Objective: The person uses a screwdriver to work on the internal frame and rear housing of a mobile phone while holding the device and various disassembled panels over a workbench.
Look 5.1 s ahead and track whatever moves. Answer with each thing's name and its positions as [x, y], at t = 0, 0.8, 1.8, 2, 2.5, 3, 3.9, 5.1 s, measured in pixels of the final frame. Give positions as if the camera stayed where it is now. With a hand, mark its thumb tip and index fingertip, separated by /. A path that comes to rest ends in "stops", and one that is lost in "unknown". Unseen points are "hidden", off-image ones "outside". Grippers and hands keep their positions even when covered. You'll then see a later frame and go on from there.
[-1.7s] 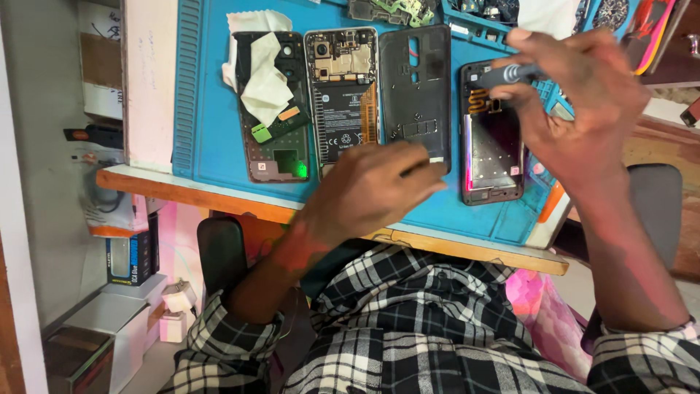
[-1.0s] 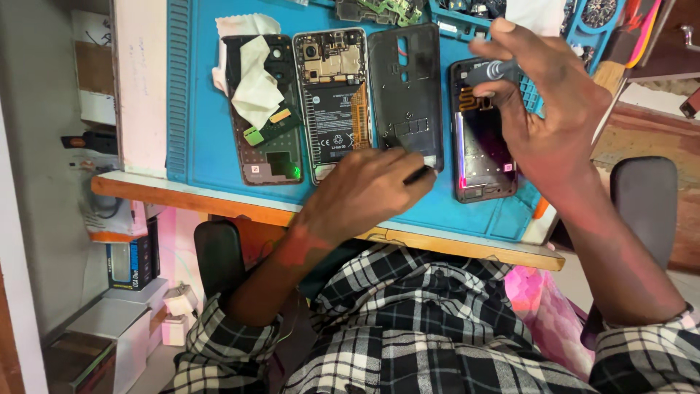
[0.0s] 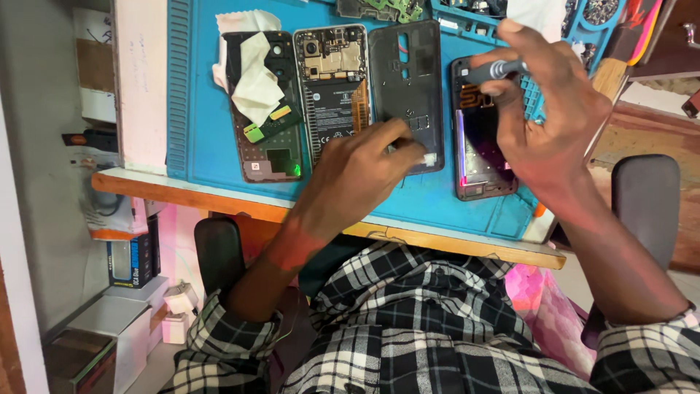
silver precision screwdriver: [489, 72] [450, 110] [478, 68] [470, 71] [475, 83] [471, 85] [475, 83] [519, 59]
left hand: [407, 159]/[416, 150] [376, 104]/[386, 85] [383, 105]/[389, 86] [384, 103]/[387, 84] [419, 138]/[409, 98] [407, 136]/[409, 113] [403, 133]/[410, 114] [392, 134]/[402, 116]
right hand: [504, 77]/[516, 34] [449, 114]/[470, 56] [475, 79]/[528, 22] [469, 81]/[522, 28] [478, 88]/[516, 31] [474, 91]/[510, 32] [479, 88]/[513, 28] [539, 56]/outside

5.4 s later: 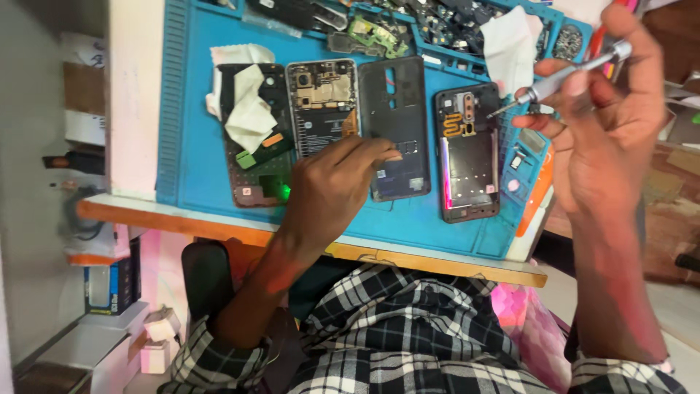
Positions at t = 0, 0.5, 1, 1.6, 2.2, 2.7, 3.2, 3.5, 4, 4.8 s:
silver precision screwdriver: [561, 79] [569, 107] [538, 112] [531, 115] [528, 119] [526, 124] [558, 102] [515, 95] [509, 89] [523, 118]
left hand: [378, 159]/[387, 146] [383, 159]/[385, 146] [386, 159]/[386, 145] [388, 163]/[388, 147] [438, 251]/[443, 240] [441, 251]/[436, 235] [429, 254]/[436, 244] [427, 255]/[431, 245] [427, 257]/[433, 245] [423, 193]/[427, 191]
right hand: [568, 85]/[610, 35] [557, 123]/[632, 77] [537, 121]/[577, 72] [523, 120]/[553, 83] [515, 128]/[548, 88] [537, 129]/[539, 96] [534, 110]/[603, 62] [509, 100]/[561, 50] [508, 91]/[552, 44] [516, 137]/[572, 66]

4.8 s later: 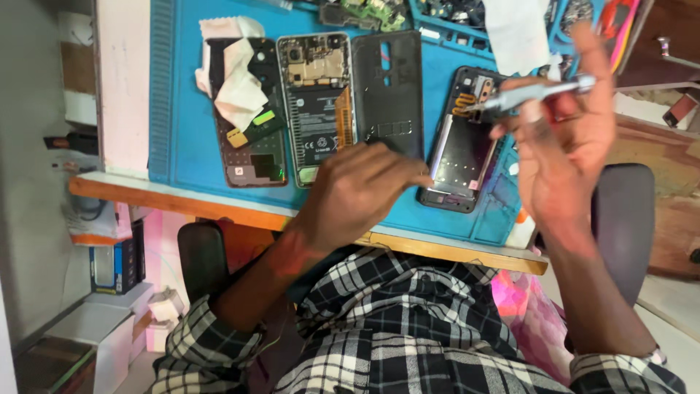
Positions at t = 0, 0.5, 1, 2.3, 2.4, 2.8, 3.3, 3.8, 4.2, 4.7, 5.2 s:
silver precision screwdriver: [529, 95] [484, 132] [486, 133] [595, 66] [589, 69] [569, 66] [570, 67] [619, 54] [598, 53] [586, 58] [582, 55]
left hand: [422, 173]/[426, 171] [408, 166]/[408, 149] [407, 164]/[412, 147] [419, 175]/[416, 163] [421, 176]/[416, 163] [415, 173]/[409, 167] [417, 163]/[403, 162] [435, 169]/[426, 163] stops
right hand: [521, 115]/[585, 39] [478, 143]/[537, 78] [478, 143]/[543, 80] [583, 80]/[657, 25] [578, 78]/[650, 26] [565, 64]/[635, 12] [574, 57]/[643, 5] [621, 48]/[699, 2] [598, 47]/[674, 5] [592, 53]/[659, 7] [574, 57]/[645, 8]

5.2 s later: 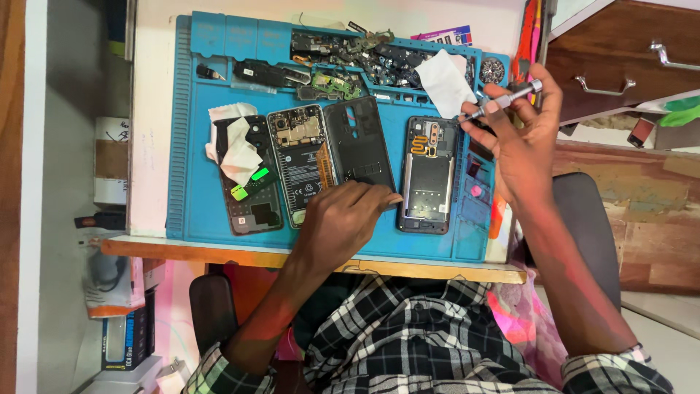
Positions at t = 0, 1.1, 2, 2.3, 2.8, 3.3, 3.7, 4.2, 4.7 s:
silver precision screwdriver: [498, 104] [500, 108] [514, 106] [502, 99] [482, 111] [483, 110] [481, 110] [443, 131] [408, 158]
left hand: [395, 203]/[387, 197] [395, 204]/[387, 198] [394, 199]/[388, 194] [394, 200]/[388, 194] [391, 198]/[387, 194] [374, 190]/[377, 180] [361, 174]/[364, 162] [369, 184]/[369, 170] [377, 187]/[367, 181]
right hand: [490, 106]/[531, 67] [492, 111]/[535, 73] [499, 112]/[557, 72] [486, 113]/[526, 67] [492, 114]/[489, 79] [490, 118]/[496, 77] [489, 116]/[491, 78] [436, 145]/[476, 92] [398, 174]/[434, 118]

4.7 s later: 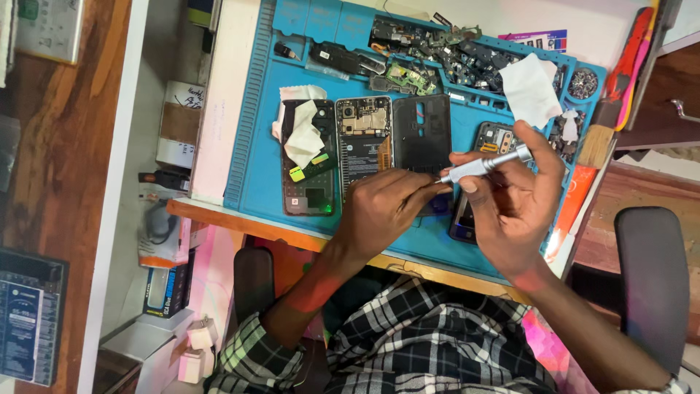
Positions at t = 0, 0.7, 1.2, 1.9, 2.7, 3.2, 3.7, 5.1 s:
silver precision screwdriver: [481, 166] [494, 163] [583, 116] [587, 119] [556, 126] [564, 122] [555, 129] [559, 126]
right hand: [466, 181]/[519, 129] [485, 174]/[539, 122] [574, 122]/[624, 88] [575, 126]/[638, 89] [554, 132]/[581, 96] [564, 135]/[595, 91] [557, 136]/[575, 101] [565, 132]/[584, 91]

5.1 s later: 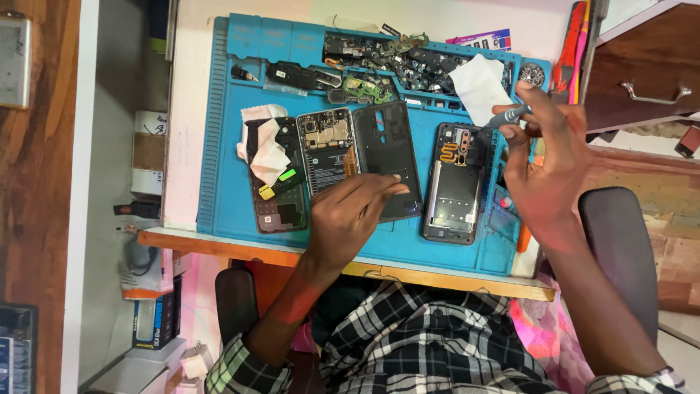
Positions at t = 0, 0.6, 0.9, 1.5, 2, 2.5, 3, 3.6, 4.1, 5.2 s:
silver precision screwdriver: [505, 118] [464, 177] [470, 171] [466, 175] [531, 119] [518, 123] [499, 132] [489, 135] [493, 132] [494, 130]
left hand: [395, 188]/[393, 178] [398, 195]/[402, 183] [398, 195]/[402, 183] [400, 195]/[402, 185] [391, 188]/[398, 180] [404, 192]/[397, 183] [388, 182]/[387, 177] [380, 179]/[382, 177] [382, 182]/[384, 174] [388, 183]/[390, 177]
right hand: [513, 123]/[520, 84] [461, 187]/[503, 139] [463, 183]/[512, 129] [461, 186]/[508, 133] [528, 131]/[576, 90] [518, 127]/[554, 87] [501, 140]/[515, 99] [484, 150]/[500, 106] [502, 140]/[501, 102] [495, 139]/[505, 103]

